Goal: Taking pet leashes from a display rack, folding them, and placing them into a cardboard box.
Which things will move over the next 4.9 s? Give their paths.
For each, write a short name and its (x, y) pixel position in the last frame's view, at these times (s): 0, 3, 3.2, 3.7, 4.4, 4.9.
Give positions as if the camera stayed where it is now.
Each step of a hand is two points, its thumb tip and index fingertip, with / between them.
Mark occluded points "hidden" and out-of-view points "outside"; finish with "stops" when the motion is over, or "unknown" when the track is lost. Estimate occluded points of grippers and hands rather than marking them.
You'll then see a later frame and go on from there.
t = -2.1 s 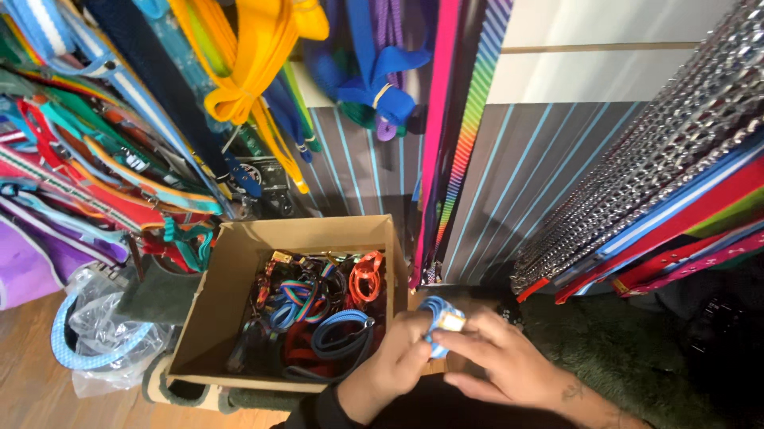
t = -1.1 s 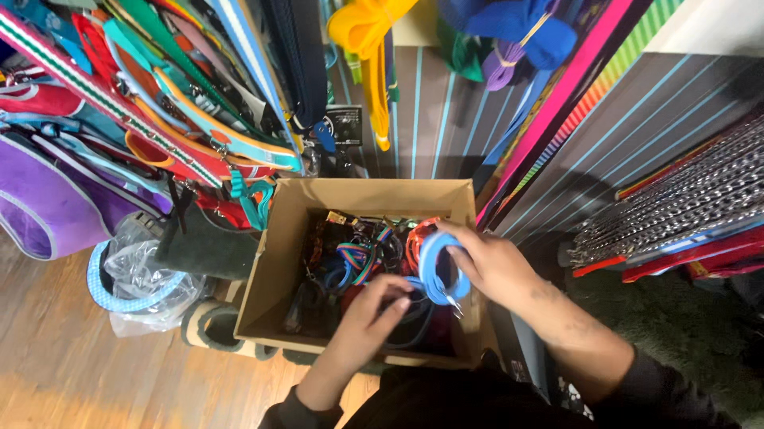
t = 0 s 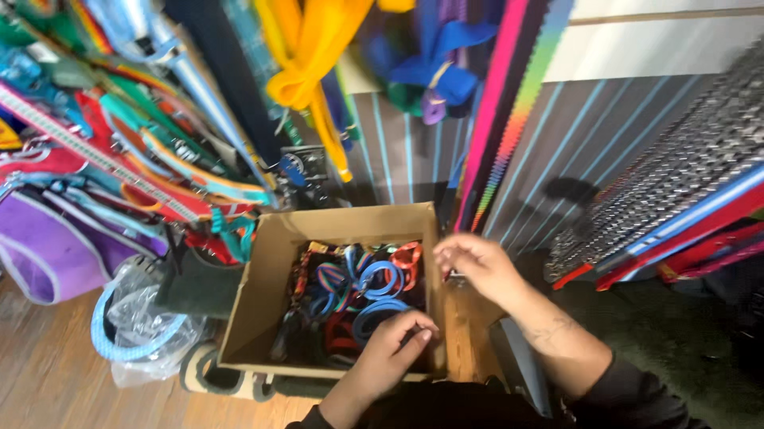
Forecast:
rainbow chevron leash: (518, 117) (517, 232) (499, 272) (503, 258) (607, 278) (536, 279)
left hand: (427, 331)/(433, 334) (462, 272)/(474, 261) (492, 288)/(503, 270) (507, 242)/(514, 222) (570, 296)/(574, 286) (563, 295)/(573, 282)
right hand: (445, 255)/(433, 254) (524, 219)/(503, 212) (510, 268)/(490, 264) unknown

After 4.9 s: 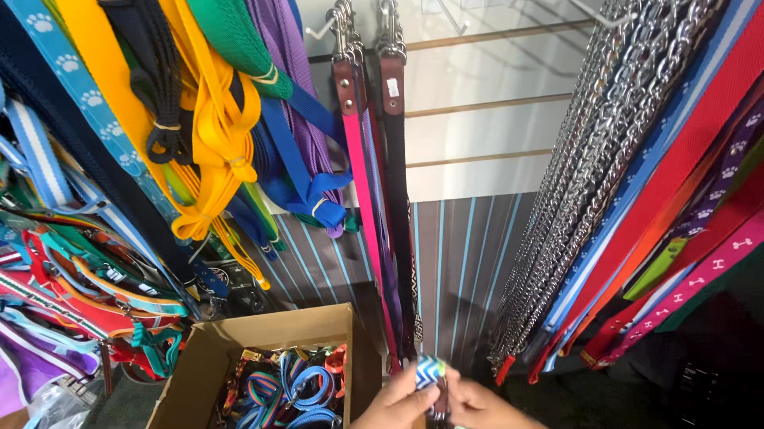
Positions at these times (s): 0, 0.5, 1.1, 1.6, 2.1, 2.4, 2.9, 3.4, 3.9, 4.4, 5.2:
rainbow chevron leash: (431, 377) (405, 371) (430, 391) (396, 381) (421, 384) (441, 386) (403, 399) (383, 384) (400, 400) (354, 395) (321, 416)
left hand: (439, 392)/(455, 377) (397, 360)/(411, 342) (435, 400)/(443, 411) (365, 352)/(412, 359) (404, 393)/(425, 362) (435, 405)/(435, 408) (385, 375)/(421, 411) (364, 367)/(383, 347) (395, 409)/(396, 388) (351, 406)/(369, 383) (295, 425)/(310, 420)
right hand: (441, 398)/(426, 396) outside/(413, 425) (459, 377)/(454, 346) outside/(393, 423) outside (458, 385)/(457, 387) (427, 396)/(417, 405) (411, 425)/(401, 397) (416, 400)/(408, 399) outside/(382, 371) outside/(340, 414)

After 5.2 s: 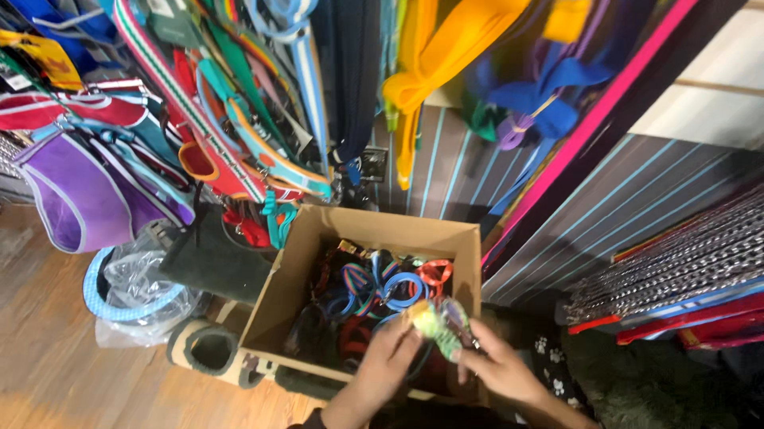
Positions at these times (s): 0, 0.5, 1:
rainbow chevron leash: (439, 327) (388, 345) (338, 348)
left hand: (417, 330)/(429, 328) (306, 329)/(322, 333) (309, 342)/(325, 346)
right hand: (452, 355)/(444, 327) (410, 360)/(408, 331) (374, 378)/(364, 350)

